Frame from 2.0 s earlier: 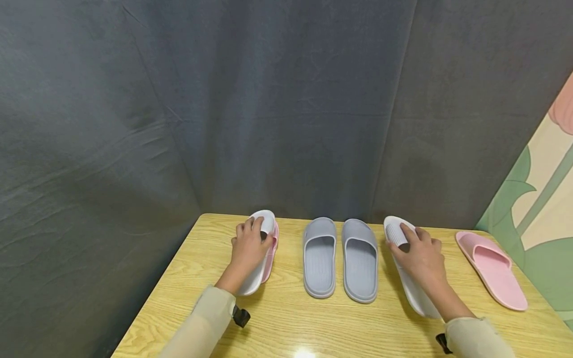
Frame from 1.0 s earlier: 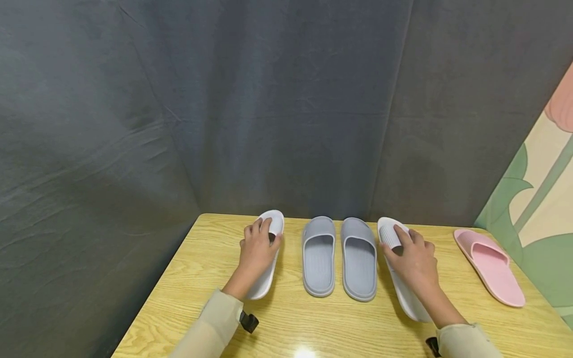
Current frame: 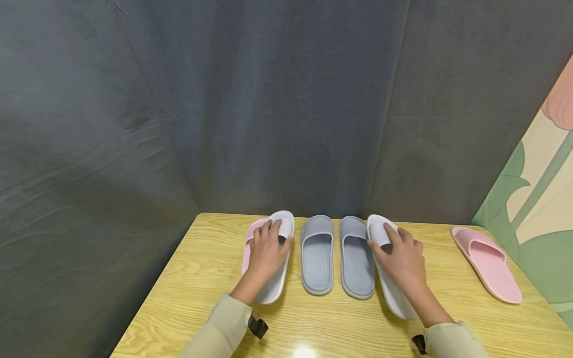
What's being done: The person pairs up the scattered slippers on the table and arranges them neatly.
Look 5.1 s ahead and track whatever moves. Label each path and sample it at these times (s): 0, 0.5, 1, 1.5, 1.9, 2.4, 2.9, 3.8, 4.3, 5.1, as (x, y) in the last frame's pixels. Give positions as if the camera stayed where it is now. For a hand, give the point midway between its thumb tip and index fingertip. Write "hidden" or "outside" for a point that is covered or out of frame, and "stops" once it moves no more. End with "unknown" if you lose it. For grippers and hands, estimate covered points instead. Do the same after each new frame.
white slipper: (275, 258) (282, 258) (290, 259) (298, 261) (303, 261) (306, 262) (314, 264) (325, 266) (332, 265) (345, 261)
white slipper: (393, 267) (388, 267) (384, 268) (380, 268) (380, 268) (379, 268) (376, 268) (377, 268) (378, 267) (389, 264)
left hand: (292, 229) (300, 229) (307, 229) (315, 231) (319, 231) (323, 232) (331, 233) (342, 234) (349, 233) (364, 229)

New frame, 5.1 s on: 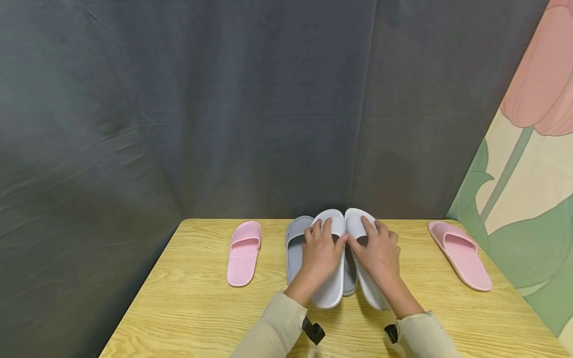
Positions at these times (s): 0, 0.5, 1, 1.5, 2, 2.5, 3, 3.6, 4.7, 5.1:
white slipper: (328, 259) (336, 254) (347, 253) (357, 251) (366, 251) (375, 251) (380, 254) (380, 259) stops
white slipper: (370, 260) (376, 256) (389, 256) (400, 254) (410, 255) (419, 255) (423, 258) (423, 263) stops
left hand: (345, 227) (352, 223) (365, 223) (377, 221) (386, 222) (395, 223) (400, 227) (399, 232) (395, 238) (397, 237)
right hand: (364, 227) (372, 224) (384, 225) (395, 223) (403, 225) (411, 225) (414, 227) (412, 232) (416, 232) (424, 229)

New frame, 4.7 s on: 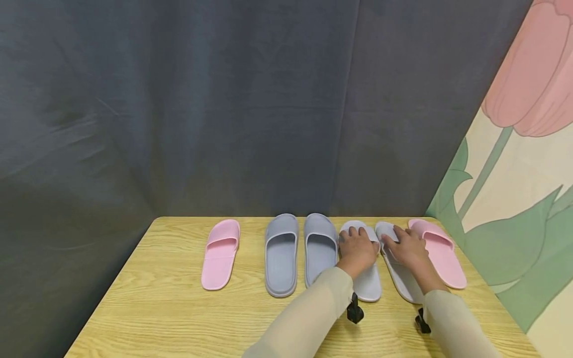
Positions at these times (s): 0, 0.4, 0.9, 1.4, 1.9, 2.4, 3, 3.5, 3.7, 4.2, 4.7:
left hand: (376, 237) (377, 236) (369, 236) (341, 238) (302, 236) (285, 235) (257, 233) (247, 236) stops
right hand: (397, 231) (404, 227) (424, 225) (430, 227) stops

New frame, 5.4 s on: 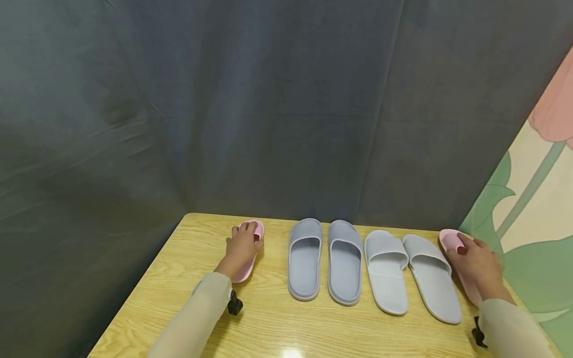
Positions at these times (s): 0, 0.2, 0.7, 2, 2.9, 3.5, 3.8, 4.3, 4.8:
pink slipper: (246, 252) (246, 250) (243, 251) (246, 254) (250, 256) (255, 257) (256, 257) (259, 260) (262, 263)
pink slipper: (468, 270) (468, 268) (463, 268) (440, 271) (415, 272) (401, 272) (396, 271) (381, 272) (369, 272)
left hand: (266, 232) (265, 230) (263, 231) (268, 232) (272, 231) (276, 232) (278, 232) (280, 234) (283, 236)
right hand: (463, 241) (463, 238) (460, 236) (436, 237) (411, 238) (399, 239) (394, 240) (381, 240) (369, 240)

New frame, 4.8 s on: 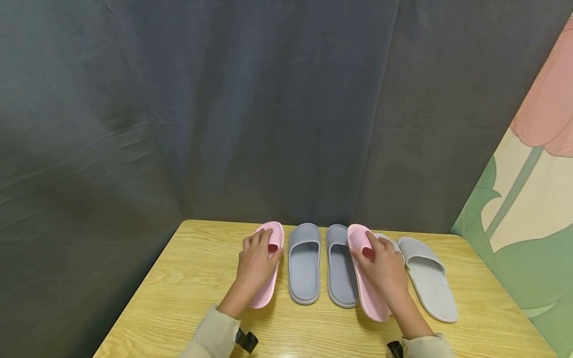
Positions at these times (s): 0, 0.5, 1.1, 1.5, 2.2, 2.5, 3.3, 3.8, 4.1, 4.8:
pink slipper: (266, 266) (269, 266) (273, 269) (275, 270) (274, 269) (273, 269) (261, 260) (249, 253) (243, 252) (238, 251)
pink slipper: (369, 272) (355, 272) (333, 274) (323, 275) (314, 275) (312, 272) (296, 261) (282, 253) (275, 252) (269, 252)
left hand: (284, 240) (287, 241) (291, 244) (294, 244) (292, 244) (291, 242) (278, 234) (265, 227) (260, 226) (255, 228)
right hand: (368, 241) (355, 241) (331, 243) (322, 245) (312, 244) (311, 242) (295, 232) (281, 224) (275, 224) (270, 225)

